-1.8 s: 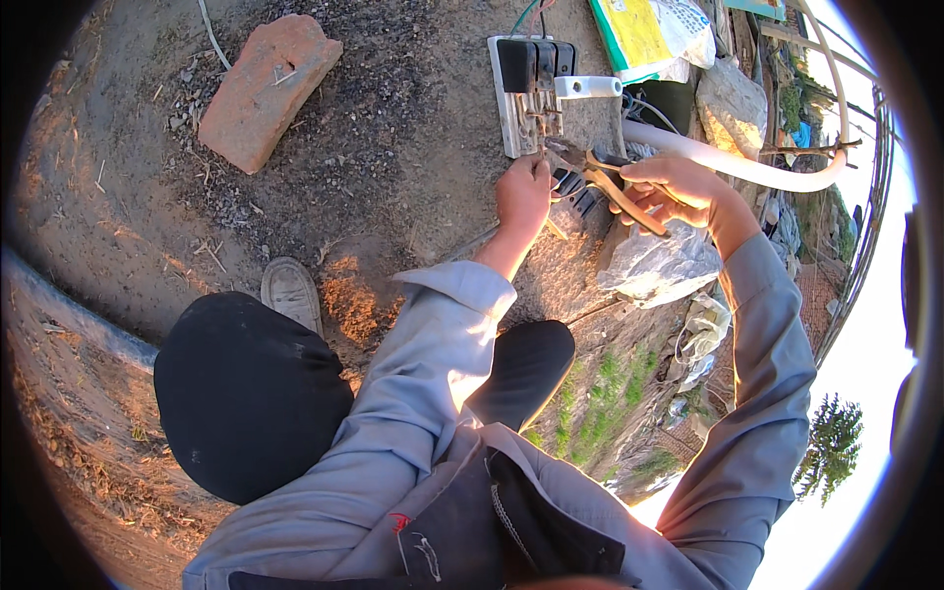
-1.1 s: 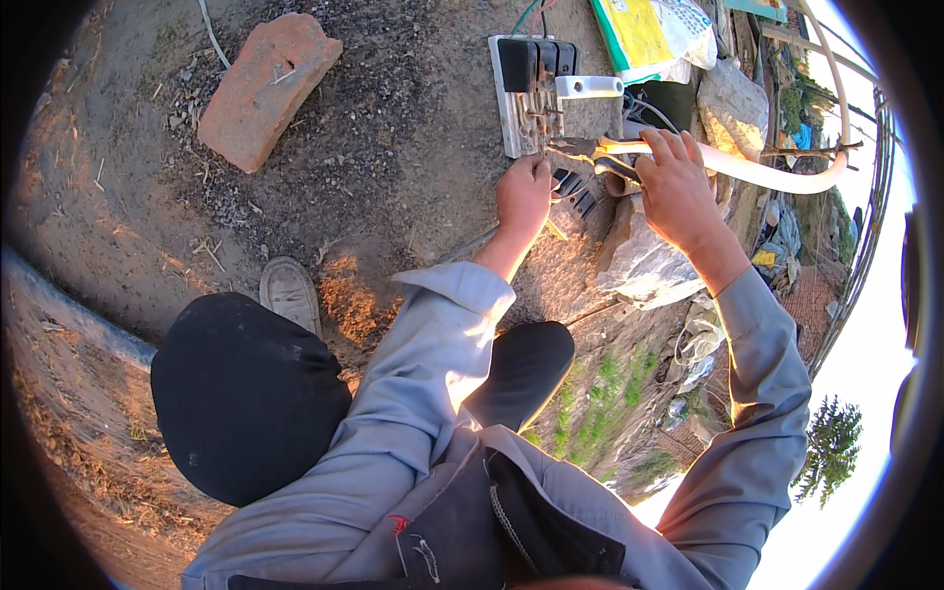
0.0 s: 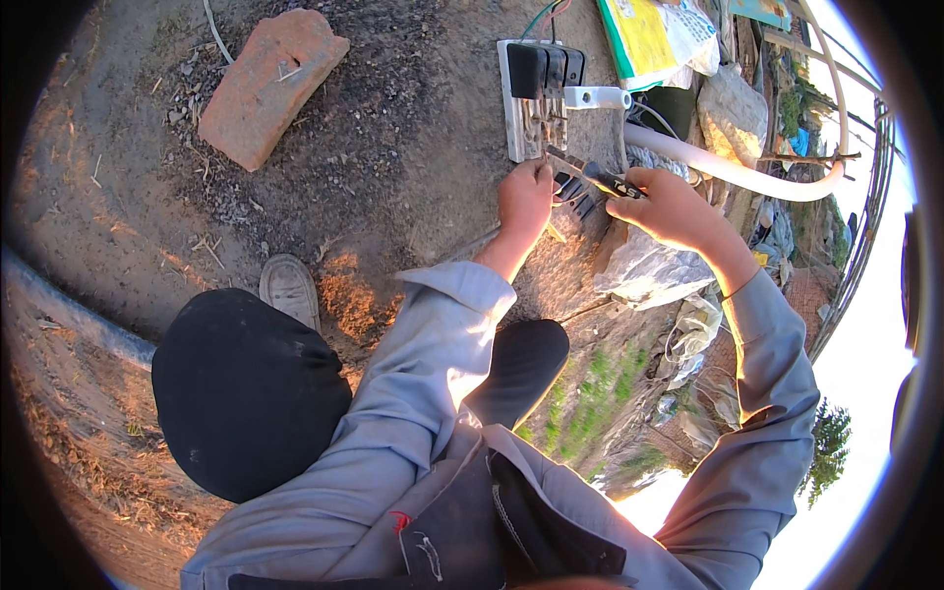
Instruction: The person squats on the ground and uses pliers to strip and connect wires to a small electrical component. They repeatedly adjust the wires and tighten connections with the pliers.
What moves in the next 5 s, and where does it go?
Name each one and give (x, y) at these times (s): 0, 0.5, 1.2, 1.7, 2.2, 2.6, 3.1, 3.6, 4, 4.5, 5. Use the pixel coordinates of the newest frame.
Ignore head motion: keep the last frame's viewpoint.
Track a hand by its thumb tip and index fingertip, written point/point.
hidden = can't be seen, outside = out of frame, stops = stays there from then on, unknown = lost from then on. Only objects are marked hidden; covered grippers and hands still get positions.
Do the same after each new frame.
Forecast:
yellow and black pliers: (599, 176) (626, 195) (619, 197) (620, 200) (609, 162) stops
right hand: (610, 207)/(623, 204) (643, 221)/(641, 230) (633, 219)/(636, 229) (639, 240)/(625, 234) (649, 202)/(654, 190) (651, 197)/(654, 186) stops

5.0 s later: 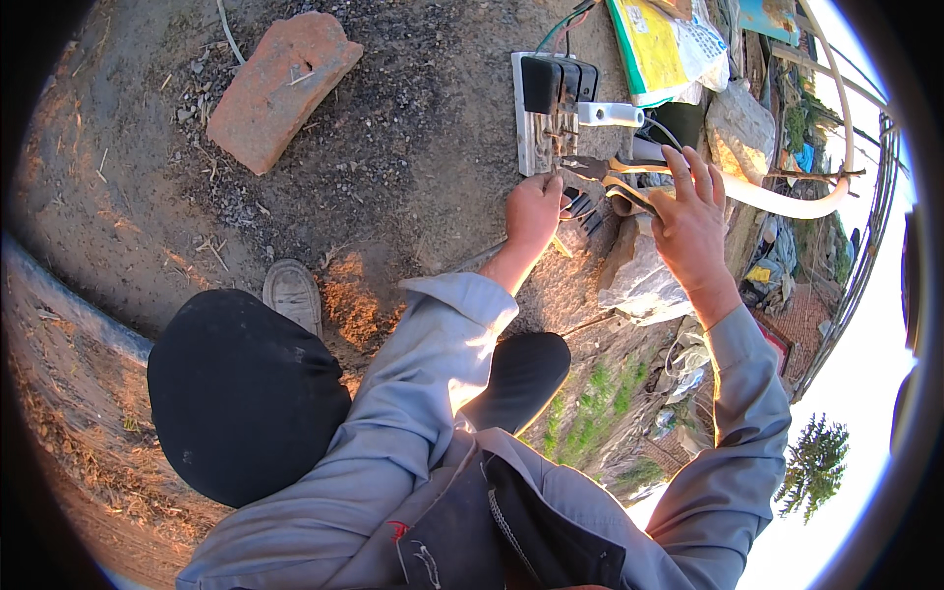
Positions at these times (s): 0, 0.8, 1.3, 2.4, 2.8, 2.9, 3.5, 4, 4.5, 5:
yellow and black pliers: (618, 176) (612, 188) (618, 211) (589, 257) (575, 265) stops
right hand: (662, 212)/(661, 204) (650, 232)/(639, 173) (632, 226)/(628, 229) (560, 279)/(589, 264) (587, 221)/(603, 203) (582, 190)/(589, 177) (567, 165)/(573, 162) (562, 162)/(567, 164) (560, 162)/(562, 164) (613, 167)/(609, 168)

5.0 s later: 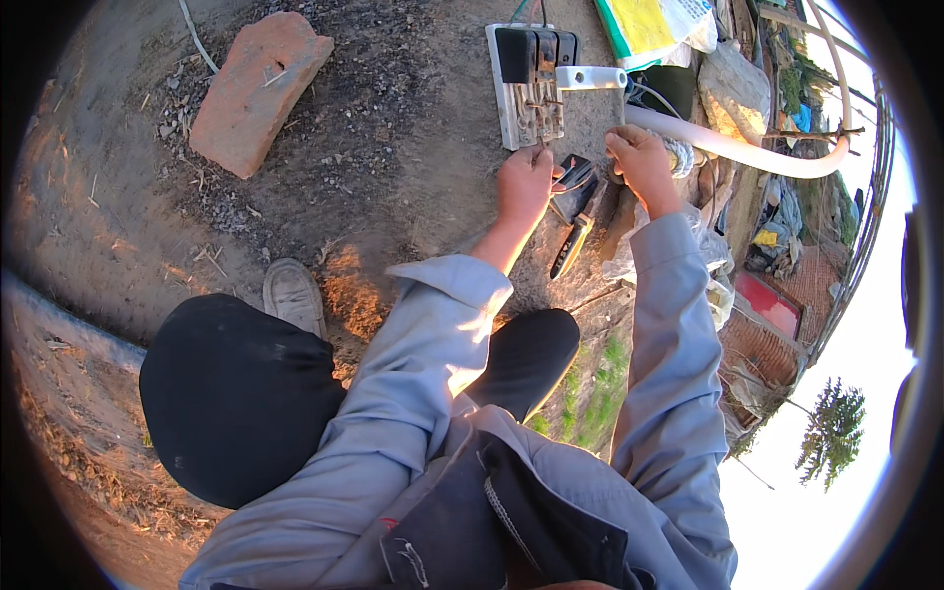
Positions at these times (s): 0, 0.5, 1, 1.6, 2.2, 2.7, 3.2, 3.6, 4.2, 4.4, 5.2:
yellow and black pliers: (575, 236) (573, 244) (605, 246) (567, 212) (566, 196) (608, 214) (620, 182) (614, 160) (610, 157) (608, 166) (603, 192)
black cable with stripped wire ends: (556, 180) (550, 189) (549, 187) (537, 184) (526, 180) (538, 182) (547, 180) stops
left hand: (549, 152)/(553, 153) (546, 153)/(547, 153) (544, 152)/(546, 153) (534, 146)/(547, 154) (529, 146)/(542, 152) (531, 137)/(546, 150) (546, 148)/(553, 151) (548, 151)/(555, 153) (538, 144)/(552, 151) (535, 144)/(552, 153) (548, 151)/(557, 155)
right hand: (605, 134)/(602, 136) (571, 215)/(605, 208) (579, 257)/(577, 236) (565, 242)/(541, 212) (569, 221)/(533, 198) (608, 246)/(579, 220) (645, 222)/(630, 180) (656, 191)/(631, 156) (651, 187)/(628, 156) (641, 194)/(624, 167) (623, 240)/(620, 232)

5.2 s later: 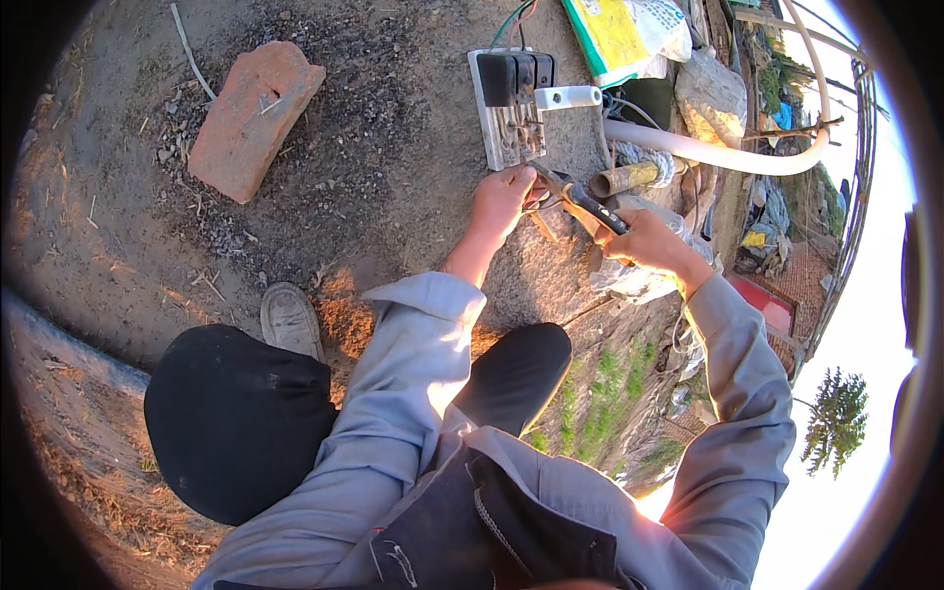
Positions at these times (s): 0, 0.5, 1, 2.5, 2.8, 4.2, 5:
yellow and black pliers: (584, 205) (571, 221) (596, 172) (586, 169) (587, 175) (563, 235) (536, 305)
black cable with stripped wire ends: (537, 199) (535, 200) (537, 197) (532, 201) (536, 203) (525, 197) (516, 201)
left hand: (531, 169)/(540, 173) (530, 168)/(540, 175) (528, 165)/(539, 173) (502, 150)/(538, 171) (487, 147)/(537, 173) (482, 142)/(531, 167) (505, 164)/(500, 146)
right hand: (608, 250)/(604, 244) (592, 254)/(576, 255) (646, 199)/(621, 170) (639, 192)/(604, 141) (634, 213)/(602, 155) (576, 282)/(549, 249) (533, 345)/(518, 306)

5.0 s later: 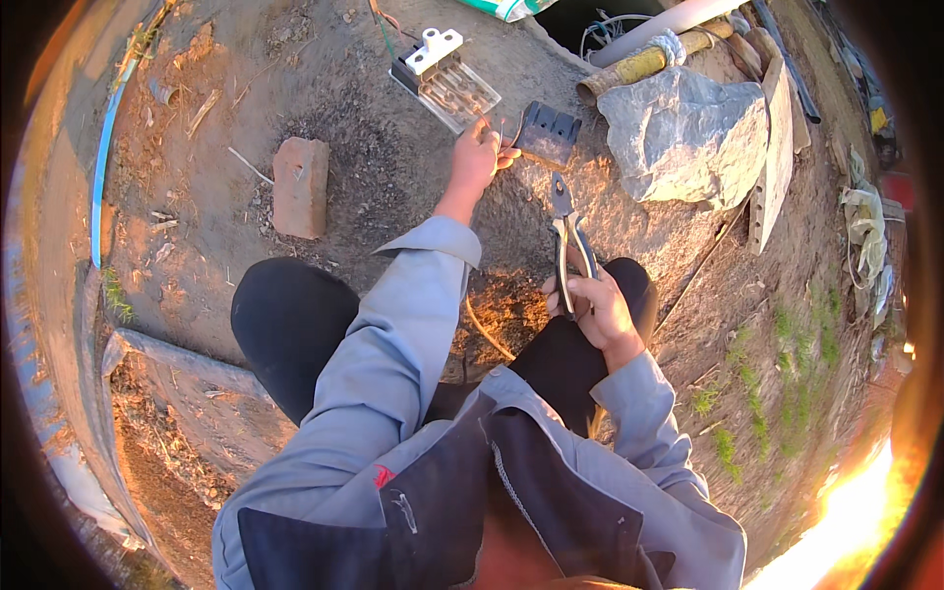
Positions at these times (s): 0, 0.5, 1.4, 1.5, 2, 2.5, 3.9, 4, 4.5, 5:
yellow and black pliers: (569, 240) (551, 251) (549, 236) (549, 232) (546, 232) (546, 227) (503, 158) (503, 159) (466, 162) (505, 157)
black cable with stripped wire ends: (506, 153) (509, 145) (504, 159) (504, 158) (503, 158) (507, 151) (467, 209) stops
left hand: (494, 131)/(492, 120) (481, 128)/(488, 123) (466, 125)/(470, 124) (465, 124)/(467, 124) (467, 125)/(467, 125) (483, 129)/(481, 132) (464, 143)/(413, 99) stops
right hand: (575, 284)/(560, 251) (555, 285)/(543, 263) (540, 268)/(533, 260) (540, 267)/(533, 259) (540, 266)/(532, 256) (549, 270)/(536, 260) (527, 180)/(498, 167) (526, 178)/(495, 169) (469, 181)/(448, 181) (520, 170)/(498, 181)

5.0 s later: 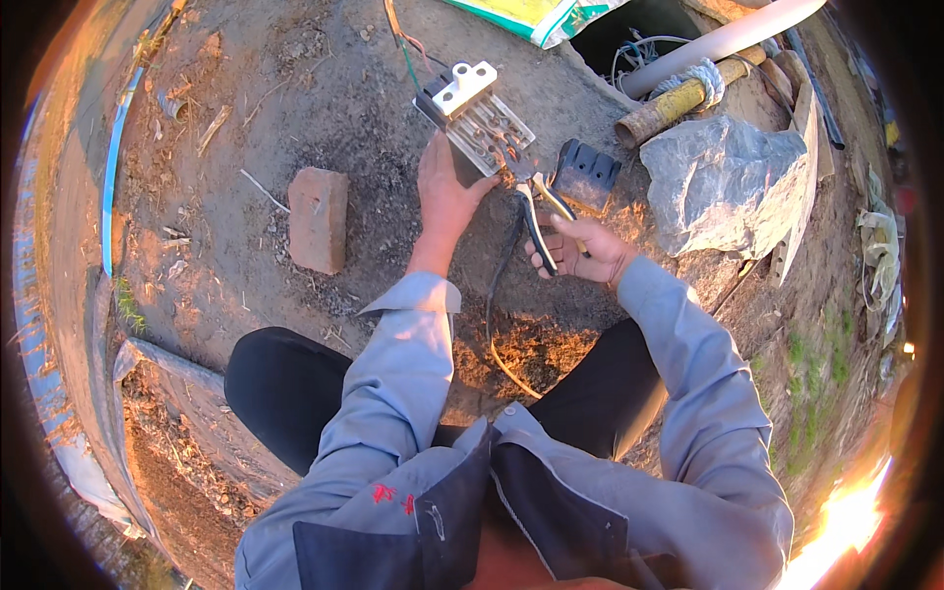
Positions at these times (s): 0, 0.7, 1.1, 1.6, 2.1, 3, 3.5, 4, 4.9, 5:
yellow and black pliers: (537, 201) (532, 204) (546, 196) (515, 206) (507, 208) (536, 201) (509, 211) (498, 212) (484, 212) (482, 213)
right hand: (553, 216)/(529, 225) (550, 249)/(517, 227) (576, 225)/(541, 215) (516, 232)/(502, 219) (515, 251)/(493, 223) (573, 215)/(524, 218) (518, 235)/(485, 232) (510, 260)/(470, 231) (478, 241)/(456, 229) (475, 245)/(454, 229)

